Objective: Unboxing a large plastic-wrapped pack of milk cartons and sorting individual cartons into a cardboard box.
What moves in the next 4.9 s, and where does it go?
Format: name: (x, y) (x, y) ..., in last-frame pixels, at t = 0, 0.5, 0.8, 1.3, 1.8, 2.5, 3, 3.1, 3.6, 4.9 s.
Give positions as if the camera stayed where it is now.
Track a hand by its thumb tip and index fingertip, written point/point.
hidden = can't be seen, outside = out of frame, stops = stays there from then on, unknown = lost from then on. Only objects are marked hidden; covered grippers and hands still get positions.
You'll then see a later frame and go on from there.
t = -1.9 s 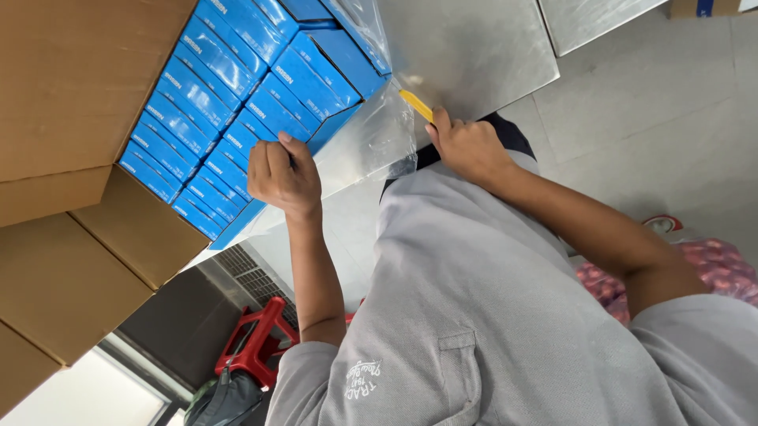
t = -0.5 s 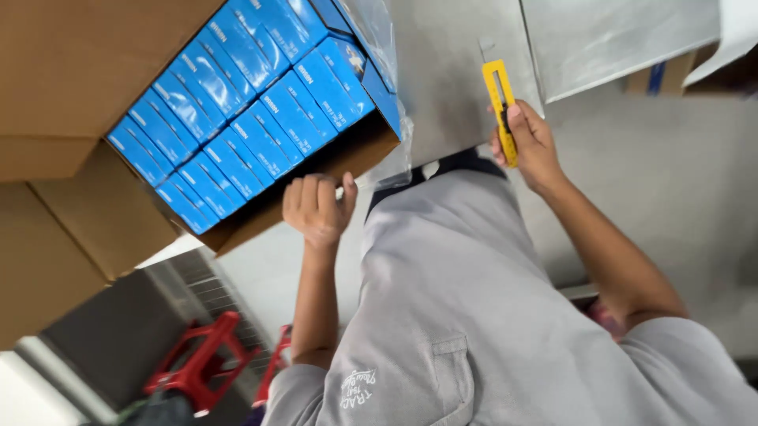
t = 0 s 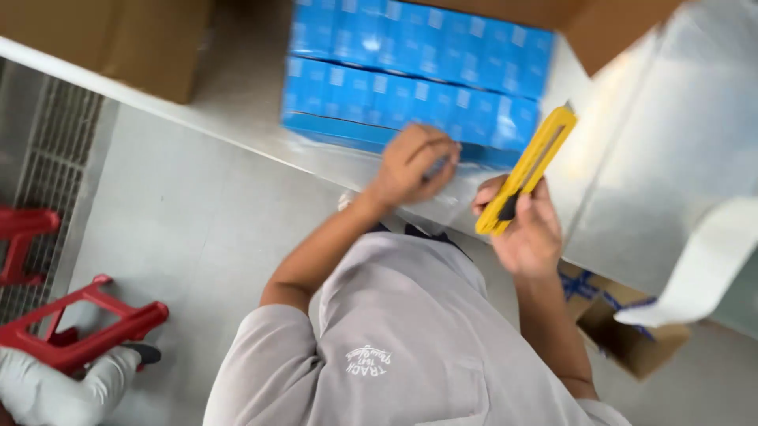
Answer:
yellow utility knife: (526, 169) (243, 113) (226, 59) (219, 48) hidden hidden hidden hidden hidden hidden
large blue and brown cardboard box: (420, 65) (420, 65) (420, 65) (432, 34) (352, 31) (371, 19) (357, 47) (354, 41) (359, 55) (378, 45)
blue milk carton pack: (306, 86) (306, 86) (306, 86) (316, 77) (400, 111) (400, 102) (400, 102) (400, 102) (400, 102) (682, 90)
blue milk carton pack: (347, 93) (347, 93) (347, 93) (360, 88) (418, 73) stops
blue milk carton pack: (390, 101) (390, 101) (390, 101) (403, 92) (429, 28) stops
blue milk carton pack: (432, 106) (432, 106) (432, 106) (445, 95) outside outside stops
blue milk carton pack: (474, 116) (474, 116) (474, 116) (487, 100) outside outside stops
blue milk carton pack: (515, 123) (515, 123) (515, 123) (527, 104) outside outside stops
blue milk carton pack: (314, 26) (314, 26) (314, 26) (327, 22) (349, 102) (339, 89) stops
blue milk carton pack: (359, 32) (359, 32) (359, 32) (370, 26) (359, 55) (352, 42) stops
blue milk carton pack: (404, 39) (404, 39) (404, 39) (412, 29) (368, 7) outside stops
blue milk carton pack: (448, 46) (448, 46) (448, 46) (455, 33) outside stops
blue milk carton pack: (489, 53) (489, 53) (489, 53) (496, 37) outside outside stops
left hand: (450, 153)/(450, 146) (245, 142)/(246, 127) (234, 79)/(229, 71) outside (278, 100)/(290, 91) (283, 99)/(290, 87) (259, 87)/(265, 72) (256, 86)/(264, 69) (285, 99)/(278, 90) (368, 153)/(343, 141)
right hand: (523, 198)/(509, 165) (263, 154)/(269, 122) (425, 173)/(457, 170) (488, 138)/(516, 153) outside (523, 48)/(523, 38) (534, 126)/(548, 142) (531, 122)/(548, 141) (403, 143)/(415, 98) (675, 114)/(709, 111)

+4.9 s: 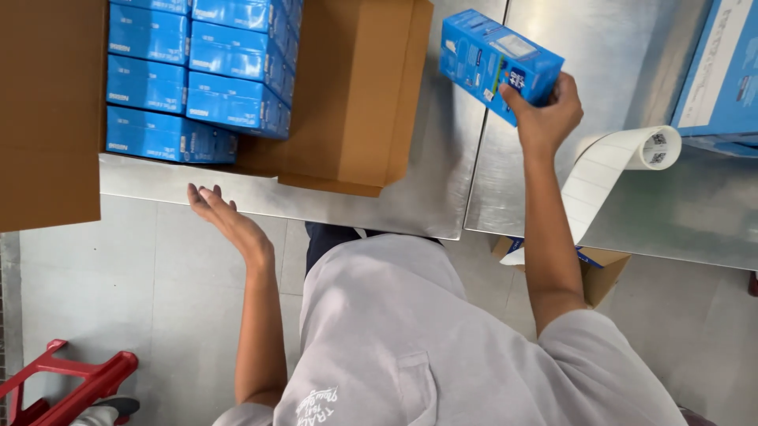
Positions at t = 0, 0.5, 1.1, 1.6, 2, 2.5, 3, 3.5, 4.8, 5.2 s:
blue milk carton pack: (500, 65) (501, 73) (462, 19) stops
blue milk carton pack: (235, 104) (235, 104) (235, 104) (235, 104) (288, 135) (494, 144) (499, 76) (498, 20) (496, 31) (496, 31)
blue milk carton pack: (237, 53) (237, 53) (237, 53) (237, 53) (237, 53) (237, 53) (237, 53) (237, 53) (237, 53) (555, 108)
left hand: (205, 196)/(187, 185) (233, 206)/(218, 197) (230, 186)/(214, 179) (203, 190)/(195, 179) (202, 183)/(194, 172) (227, 178)/(216, 169) (250, 182)/(232, 176) (240, 194)/(226, 187) (277, 191)/(262, 182) (281, 189)/(269, 182)
right hand: (507, 87)/(536, 79) (555, 63)/(550, 58) (455, 42)/(471, 19) (287, 98)/(292, 31) (304, 162)/(317, 125) (534, 151)/(553, 143) (509, 90)/(504, 81) (504, 29)/(501, 27) (558, 162)/(581, 156) (550, 125)/(557, 118)

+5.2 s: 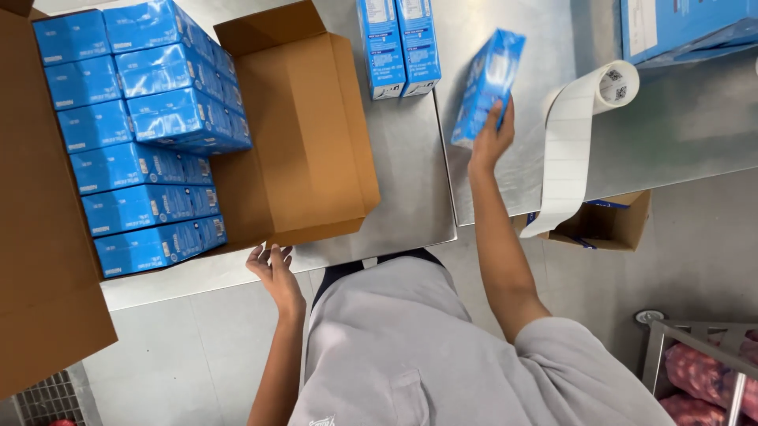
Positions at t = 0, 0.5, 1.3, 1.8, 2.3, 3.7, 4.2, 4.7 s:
blue milk carton pack: (488, 89) (445, 26) stops
blue milk carton pack: (180, 118) (180, 118) (193, 137) (428, 159) (501, 116) (482, 21) stops
blue milk carton pack: (163, 71) (163, 71) (163, 71) (163, 71) (163, 71) (163, 71) (276, 124) (507, 145)
left hand: (274, 248)/(262, 245) (273, 248)/(260, 246) (257, 266)/(245, 260) (276, 248)/(265, 243) (289, 244)/(281, 243) (271, 256)/(268, 251) (268, 264)/(267, 259) (296, 239)/(292, 235)
right hand: (500, 100)/(505, 90) (457, 26)/(462, 14) (215, 161)/(204, 135) (465, 161)/(480, 130) (508, 135)/(512, 125) (192, 118)/(168, 59) (308, 158)/(321, 121) (552, 154)/(567, 150)

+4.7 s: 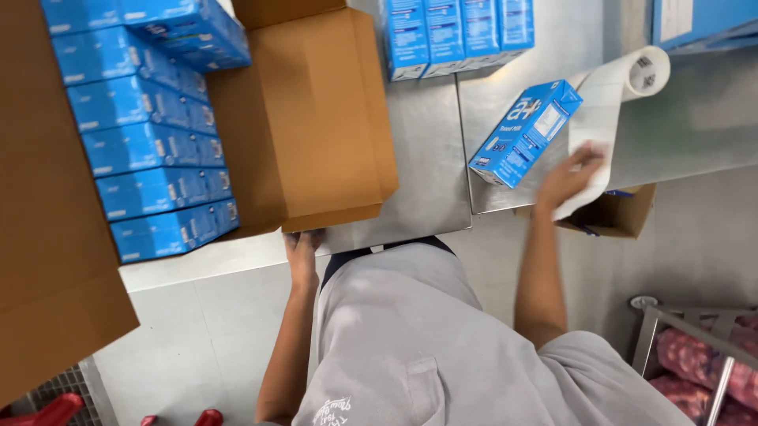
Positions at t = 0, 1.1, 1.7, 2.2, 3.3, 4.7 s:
blue milk carton pack: (526, 134) outside outside stops
blue milk carton pack: (189, 24) (189, 24) (158, 24) (395, 132) (540, 112) outside
left hand: (307, 224)/(303, 220) (309, 230)/(303, 225) (294, 263)/(295, 257) (311, 238)/(313, 233) (334, 225)/(342, 223) (321, 233)/(327, 231)
right hand: (572, 145)/(587, 140) outside (173, 47)/outside (426, 159)/(445, 124) (501, 129)/(536, 119) (363, 100)/(363, 77)

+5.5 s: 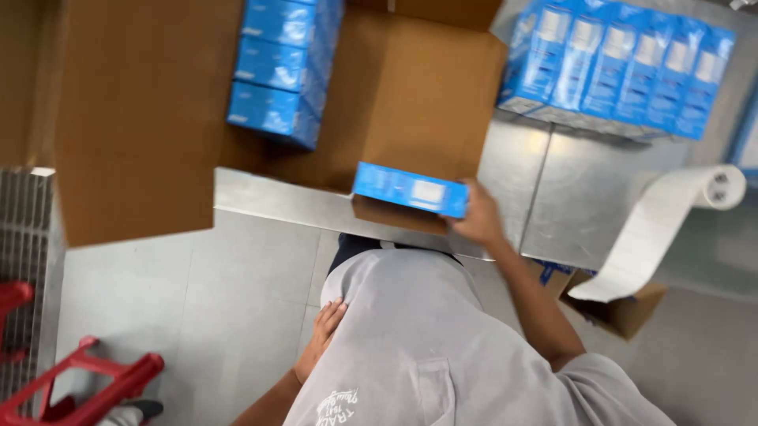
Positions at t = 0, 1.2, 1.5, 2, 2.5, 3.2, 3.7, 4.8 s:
blue milk carton pack: (410, 191) (516, 146) (521, 150) stops
blue milk carton pack: (272, 114) (272, 114) (272, 114) (332, 158) (520, 239) (548, 166) (556, 162) (556, 162)
blue milk carton pack: (277, 66) (277, 66) (277, 66) (277, 66) (277, 66) (277, 66) (277, 66) (522, 259)
left hand: (350, 353)/(345, 321) (314, 180)/(321, 167) (267, 162)/(266, 142) (299, 193)/(289, 171) (465, 240)/(483, 227) (498, 234)/(513, 219) (451, 217)/(460, 202) (463, 225)/(476, 221)
right hand: (442, 210)/(458, 179) (493, 167)/(517, 147) (340, 160)/(344, 115) (351, 191)/(370, 160) (538, 258)/(568, 240) (557, 173)/(566, 157) (482, 125)/(508, 98) (541, 277)/(567, 260)

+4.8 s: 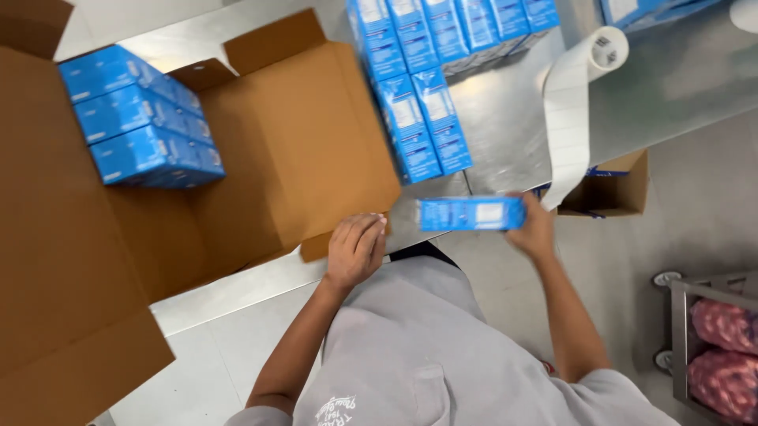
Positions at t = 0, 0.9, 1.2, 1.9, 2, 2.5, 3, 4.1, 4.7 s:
blue milk carton pack: (470, 214) (476, 115) (472, 105) stops
blue milk carton pack: (150, 157) (150, 157) (150, 157) (152, 170) (182, 181) (407, 223) (528, 149) (502, 87) (461, 122)
blue milk carton pack: (128, 114) (128, 114) (128, 114) (128, 114) (128, 114) (128, 114) (128, 114) (128, 114) (161, 124)
left hand: (378, 228)/(381, 220) (400, 203)/(398, 193) (380, 214)/(376, 202) (270, 300)/(254, 298) (269, 300)/(252, 298) (376, 229)/(371, 226) (464, 216)/(469, 210) (429, 217)/(427, 208) (298, 291)/(283, 289)
right hand: (495, 220)/(507, 193) (493, 128)/(492, 122) (485, 115)/(486, 110) (167, 192)/(138, 165) (199, 198)/(188, 178) (433, 243)/(449, 214) (557, 130)/(555, 99) (494, 103)/(513, 87) (162, 147)/(147, 120)

